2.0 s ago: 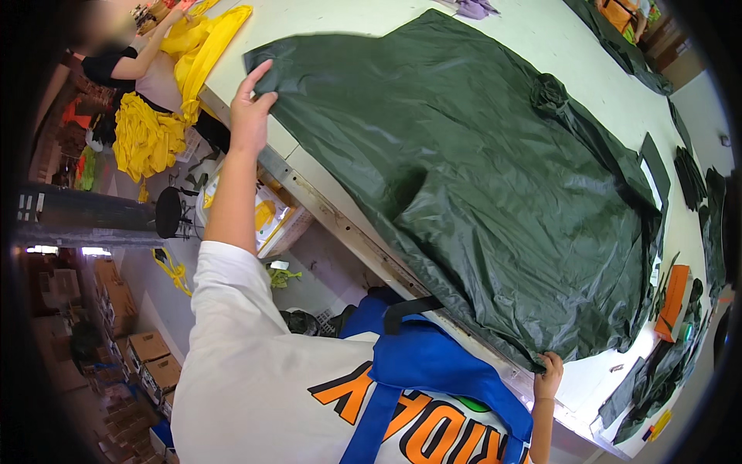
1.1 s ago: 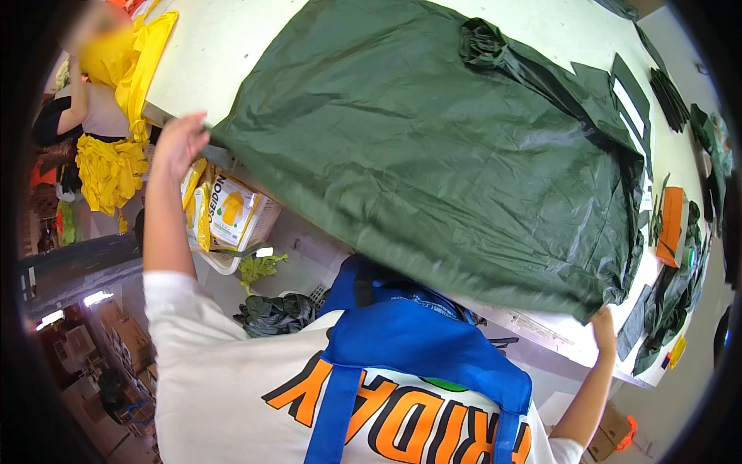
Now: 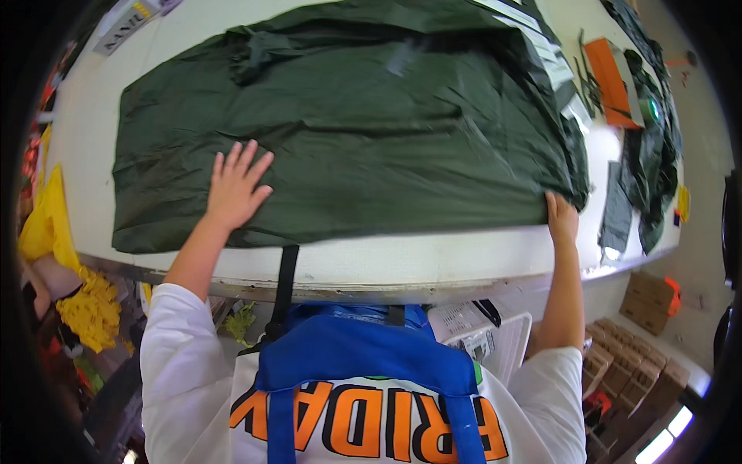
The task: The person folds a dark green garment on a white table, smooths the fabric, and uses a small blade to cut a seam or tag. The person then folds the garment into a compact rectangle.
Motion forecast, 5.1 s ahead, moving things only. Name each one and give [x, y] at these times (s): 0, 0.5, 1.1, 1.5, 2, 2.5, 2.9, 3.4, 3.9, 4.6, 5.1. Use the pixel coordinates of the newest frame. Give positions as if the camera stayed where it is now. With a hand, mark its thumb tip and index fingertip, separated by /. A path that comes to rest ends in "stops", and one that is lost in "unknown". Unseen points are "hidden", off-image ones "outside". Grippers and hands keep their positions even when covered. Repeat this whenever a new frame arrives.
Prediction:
dark green raincoat: [354, 139] [332, 142] [339, 133] [350, 149] [380, 135] [384, 134] [366, 127] [285, 130] [208, 179] [187, 194] [274, 140]
left hand: [266, 189]/[268, 156] [246, 69]/[232, 68] [167, 144]/[164, 130] [371, 47]/[360, 31] [419, 69]/[429, 66] [452, 68]/[443, 75] [341, 25]/[335, 8] [229, 142]/[215, 123] [186, 184]/[172, 158] [163, 153]/[164, 147] [146, 128]/[149, 124]
right hand: [550, 194]/[553, 206] [473, 118]/[479, 100] [507, 153]/[505, 132] [529, 143]/[528, 113] [523, 147]/[519, 137] [530, 153]/[527, 145] [507, 115]/[514, 94] [311, 92]/[306, 81] [274, 148]/[263, 109] [263, 143]/[289, 124] [422, 82]/[429, 54]

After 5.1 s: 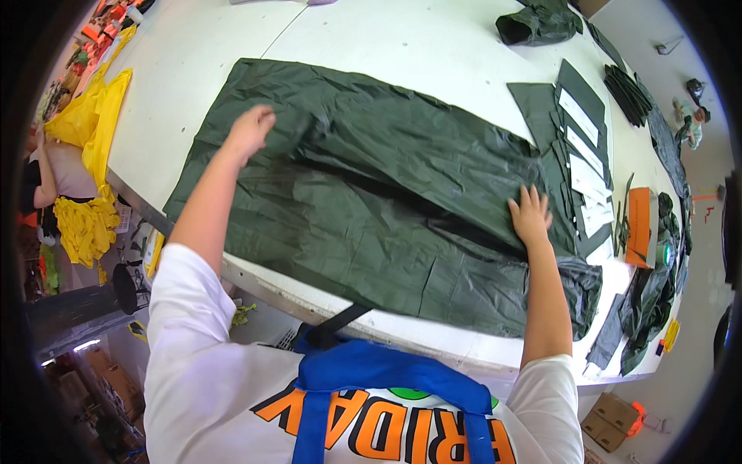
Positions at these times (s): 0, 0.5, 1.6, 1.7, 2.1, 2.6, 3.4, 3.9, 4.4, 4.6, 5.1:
dark green raincoat: [394, 197] [378, 189] [374, 207] [371, 208] [390, 252] [449, 275] [407, 260] [351, 233] [322, 224] [331, 229] [373, 253]
left hand: [278, 112]/[278, 108] [295, 130]/[295, 131] [295, 120]/[298, 115] [279, 142]/[280, 138] [317, 258]/[320, 225] [331, 266]/[336, 230] [339, 270]/[343, 235] [226, 218]/[196, 215] [218, 149]/[213, 131] [205, 179]/[187, 166] [154, 172]/[162, 165]
right hand: [513, 200]/[526, 180] [541, 151]/[543, 155] [567, 247]/[570, 233] [567, 274]/[570, 262] [499, 324]/[498, 322] [574, 281]/[575, 266] [500, 290]/[514, 264] unknown

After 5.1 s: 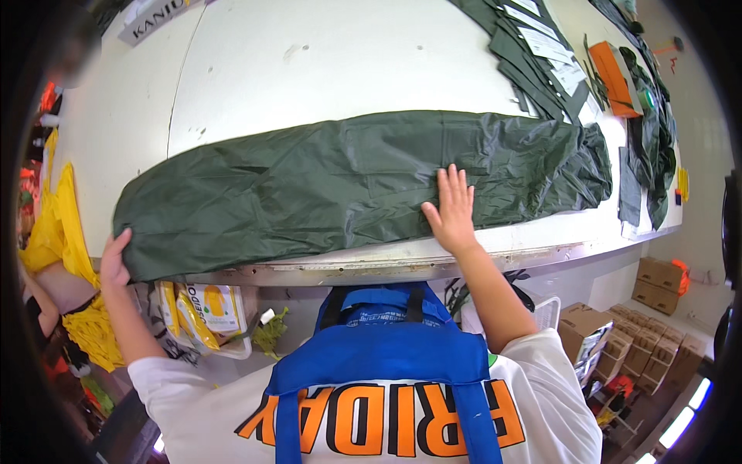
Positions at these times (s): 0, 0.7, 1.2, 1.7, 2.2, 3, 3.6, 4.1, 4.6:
dark green raincoat: [371, 180] [588, 180] [513, 160] [457, 169] [438, 164] [451, 178] [440, 174] [470, 176] [458, 173]
left hand: [123, 230]/[129, 220] [676, 169]/[672, 148] [411, 228]/[401, 176] [324, 257]/[329, 216] [329, 222]/[319, 178] [355, 201]/[349, 166] [412, 214]/[433, 189] [522, 163]/[522, 156] [396, 219]/[390, 184]
right hand: [425, 204]/[443, 172] [395, 235]/[389, 219] [407, 218]/[395, 204] [500, 236]/[488, 236] [582, 185]/[580, 181] [567, 193]/[570, 185] [563, 185]/[560, 186] [556, 180]/[554, 181] [571, 151]/[557, 158]

